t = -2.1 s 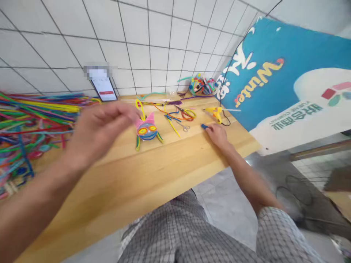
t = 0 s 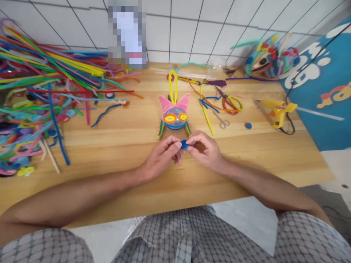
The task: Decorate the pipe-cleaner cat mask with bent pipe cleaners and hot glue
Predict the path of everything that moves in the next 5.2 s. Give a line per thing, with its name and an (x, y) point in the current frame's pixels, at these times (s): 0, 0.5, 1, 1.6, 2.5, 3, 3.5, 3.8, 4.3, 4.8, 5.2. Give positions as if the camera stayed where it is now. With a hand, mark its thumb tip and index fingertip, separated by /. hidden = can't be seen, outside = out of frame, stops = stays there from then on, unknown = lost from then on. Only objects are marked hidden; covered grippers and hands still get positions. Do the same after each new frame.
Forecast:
left hand: (185, 142)/(181, 150) (187, 146)/(183, 148) (185, 149)/(180, 149) (187, 151)/(179, 146) (186, 149)/(182, 150) (186, 149)/(183, 151) (185, 152)/(180, 154) (184, 150)/(182, 153) (183, 151)/(182, 152) (184, 148)/(180, 151) (184, 148)/(180, 149)
right hand: (187, 147)/(186, 146) (184, 147)/(184, 142) (186, 147)/(186, 143) (185, 144)/(186, 143) (186, 145)/(181, 143) (183, 150)/(184, 145) (183, 150)/(183, 147) (184, 148)/(185, 144) (181, 151)/(184, 144) (183, 148)/(185, 144) (185, 147)/(187, 142)

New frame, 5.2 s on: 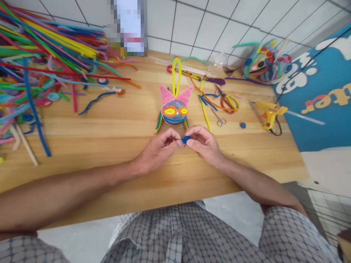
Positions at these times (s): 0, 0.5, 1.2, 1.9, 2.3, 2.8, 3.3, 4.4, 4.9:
blue pipe cleaner: (185, 140) (182, 145) (185, 141) (185, 141) (187, 140) (193, 136) (203, 144) (199, 152) (199, 153)
left hand: (184, 142)/(179, 144) (184, 142)/(178, 143) (186, 147)/(183, 141) (186, 145)/(180, 143) (182, 146)/(176, 144) (186, 143)/(179, 143) (186, 147)/(179, 147) (195, 153)/(189, 151) (193, 154)/(185, 155)
right hand: (185, 141)/(186, 137) (183, 147)/(183, 140) (185, 138)/(187, 139) (182, 146)/(183, 140) (188, 141)/(189, 137) (202, 132)/(199, 132) (201, 140)/(207, 149) (193, 154)/(191, 151) (194, 153)/(191, 149)

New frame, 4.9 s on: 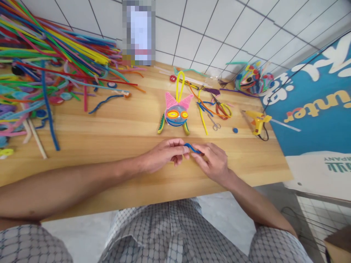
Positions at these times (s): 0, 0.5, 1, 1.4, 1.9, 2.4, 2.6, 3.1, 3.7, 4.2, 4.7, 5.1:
blue pipe cleaner: (197, 151) (197, 149) (207, 142) (199, 148) (200, 148) (201, 153) (209, 146) (202, 156) (199, 151) (202, 153) (201, 149) (211, 141)
left hand: (193, 152)/(185, 153) (195, 157)/(187, 157) (197, 176)/(187, 174) (196, 153)/(186, 157) (197, 162)/(190, 159) (196, 169)/(186, 166) (199, 172)/(188, 172) (197, 167)/(185, 165) (190, 144)/(181, 146) (189, 176)/(183, 173) (190, 162)/(185, 159) (199, 149)/(186, 151)
right hand: (193, 152)/(190, 148) (200, 150)/(193, 148) (206, 143)/(202, 142) (196, 150)/(191, 145) (202, 147)/(199, 147) (196, 147)/(192, 149) (202, 142)/(199, 144) (193, 149)/(190, 151) (194, 151)/(192, 151) (193, 148)/(192, 145) (190, 150)/(187, 149) (197, 139)/(195, 141)

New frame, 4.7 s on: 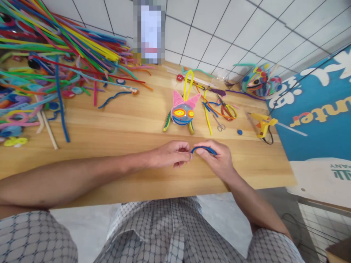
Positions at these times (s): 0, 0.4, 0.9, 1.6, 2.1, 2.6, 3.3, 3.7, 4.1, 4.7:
blue pipe cleaner: (206, 148) (217, 140) (227, 69) (217, 79) (239, 76) (233, 79) (228, 86) (227, 82) (217, 80) (219, 73)
left hand: (194, 160)/(189, 157) (206, 148)/(191, 150) (202, 81)/(194, 86) (197, 64)/(196, 70) (235, 77)/(219, 86) (252, 83)/(230, 99) (232, 82)/(228, 100) (223, 80)/(225, 96) (221, 71)/(219, 89) (246, 35)/(222, 75)
right hand: (195, 149)/(192, 148) (203, 138)/(200, 140) (231, 58)/(218, 75) (213, 88)/(206, 102) (253, 43)/(223, 68) (258, 53)/(229, 76) (240, 79)/(226, 84) (264, 58)/(233, 81) (241, 69)/(230, 75) (226, 65)/(211, 91)

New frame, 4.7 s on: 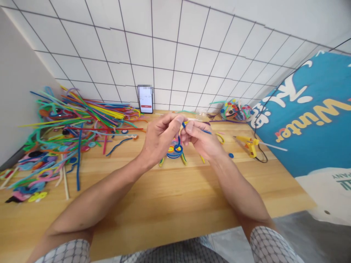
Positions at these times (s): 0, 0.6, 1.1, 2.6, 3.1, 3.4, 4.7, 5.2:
blue pipe cleaner: (182, 128) (180, 129) (188, 131) (194, 132) (187, 136) (183, 140) (184, 137) (181, 122)
left hand: (186, 113)/(184, 129) (193, 119)/(186, 127) (196, 124)/(187, 124) (197, 128)/(187, 126) (179, 130)/(182, 134) (172, 139)/(172, 147) (181, 140)/(178, 144) (182, 127)/(177, 130)
right hand: (182, 125)/(183, 136) (189, 121)/(190, 130) (190, 123)/(192, 132) (191, 123)/(190, 125) (181, 131)/(188, 135) (183, 138)/(190, 141) (197, 129)/(206, 132) (217, 104)/(198, 109)

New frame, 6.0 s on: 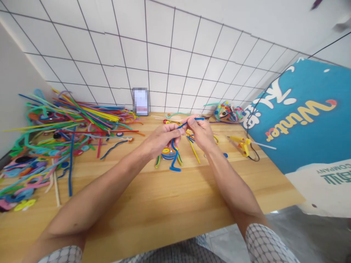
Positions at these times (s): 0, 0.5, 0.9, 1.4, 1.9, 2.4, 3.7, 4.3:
blue pipe cleaner: (178, 129) (184, 131) (190, 134) (191, 134) (192, 130) (191, 130) (198, 131) (201, 138)
left hand: (190, 134)/(179, 137) (189, 127)/(188, 138) (194, 136)/(191, 146) (193, 140)/(197, 141) (192, 135)/(193, 140) (191, 137)/(191, 145) (194, 144)/(197, 151) (193, 152)/(191, 160)
right hand: (188, 117)/(182, 125) (192, 117)/(188, 126) (193, 111)/(191, 129) (191, 111)/(192, 128) (207, 107)/(199, 121) (187, 117)/(198, 130) (202, 106)/(203, 118) (210, 104)/(210, 117)

